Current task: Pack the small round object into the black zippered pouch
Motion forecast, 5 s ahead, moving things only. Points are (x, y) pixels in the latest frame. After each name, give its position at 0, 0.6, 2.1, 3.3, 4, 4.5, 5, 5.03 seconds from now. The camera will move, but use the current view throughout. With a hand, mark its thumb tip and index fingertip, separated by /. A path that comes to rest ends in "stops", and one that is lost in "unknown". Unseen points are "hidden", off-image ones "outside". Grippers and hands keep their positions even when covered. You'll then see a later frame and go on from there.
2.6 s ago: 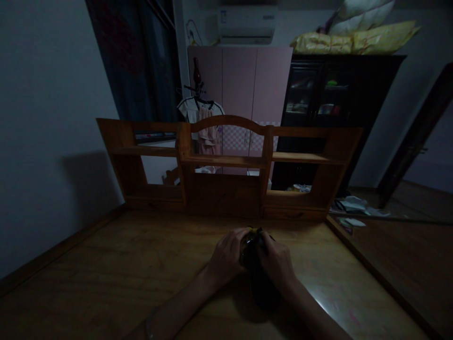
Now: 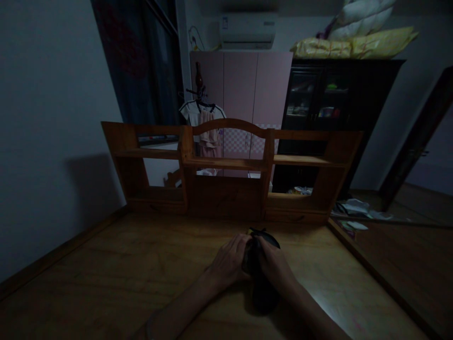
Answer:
left hand: (252, 274)/(254, 241) (252, 276)/(253, 240) (251, 266)/(255, 234) (245, 255)/(255, 235) (249, 259)/(249, 233) (253, 264)/(248, 233) (252, 269)/(249, 231) (252, 269)/(249, 231)
right hand: (260, 250)/(253, 237) (262, 250)/(254, 237) (264, 249)/(256, 232) (260, 250)/(255, 234) (265, 246)/(261, 240) (263, 246)/(263, 237) (263, 247)/(257, 231) (263, 248)/(256, 231)

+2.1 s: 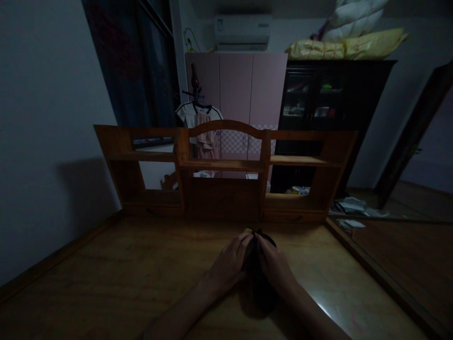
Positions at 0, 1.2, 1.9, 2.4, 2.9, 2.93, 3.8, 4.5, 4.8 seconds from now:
left hand: (249, 268)/(253, 236) (243, 258)/(252, 237) (247, 261)/(247, 235) (251, 267)/(245, 235) (251, 271)/(246, 233) (250, 271)/(246, 234) (252, 283)/(247, 232) (256, 278)/(244, 228) (255, 275)/(246, 231)
right hand: (262, 251)/(254, 234) (258, 252)/(253, 235) (263, 247)/(259, 242) (262, 248)/(261, 239) (261, 249)/(255, 233) (261, 250)/(254, 232) (262, 252)/(247, 238) (267, 250)/(256, 234) (268, 248)/(258, 233)

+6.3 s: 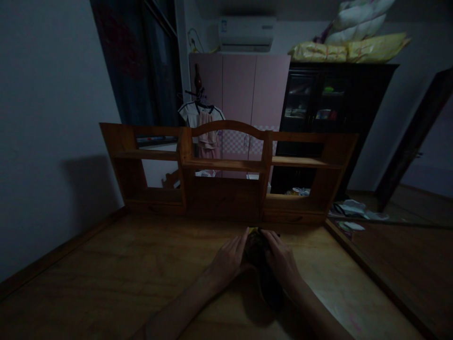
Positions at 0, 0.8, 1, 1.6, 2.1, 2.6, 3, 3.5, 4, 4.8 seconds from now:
black zippered pouch: (268, 275) (268, 273) (269, 273) (268, 273) (266, 272) (262, 269) (264, 268) (264, 261) stops
left hand: (257, 270)/(250, 230) (257, 270)/(249, 229) (256, 269)/(249, 228) (255, 265)/(251, 231) (250, 259)/(251, 234) (245, 251)/(252, 230) (254, 259)/(250, 228) (250, 262)/(252, 236) (250, 262)/(250, 235) (252, 255)/(250, 234)
right hand: (272, 249)/(260, 232) (273, 249)/(259, 230) (272, 249)/(260, 229) (269, 245)/(264, 232) (269, 246)/(264, 231) (269, 248)/(263, 226) (270, 247)/(264, 229) (270, 247)/(263, 230) (263, 244)/(260, 229) (265, 246)/(262, 225)

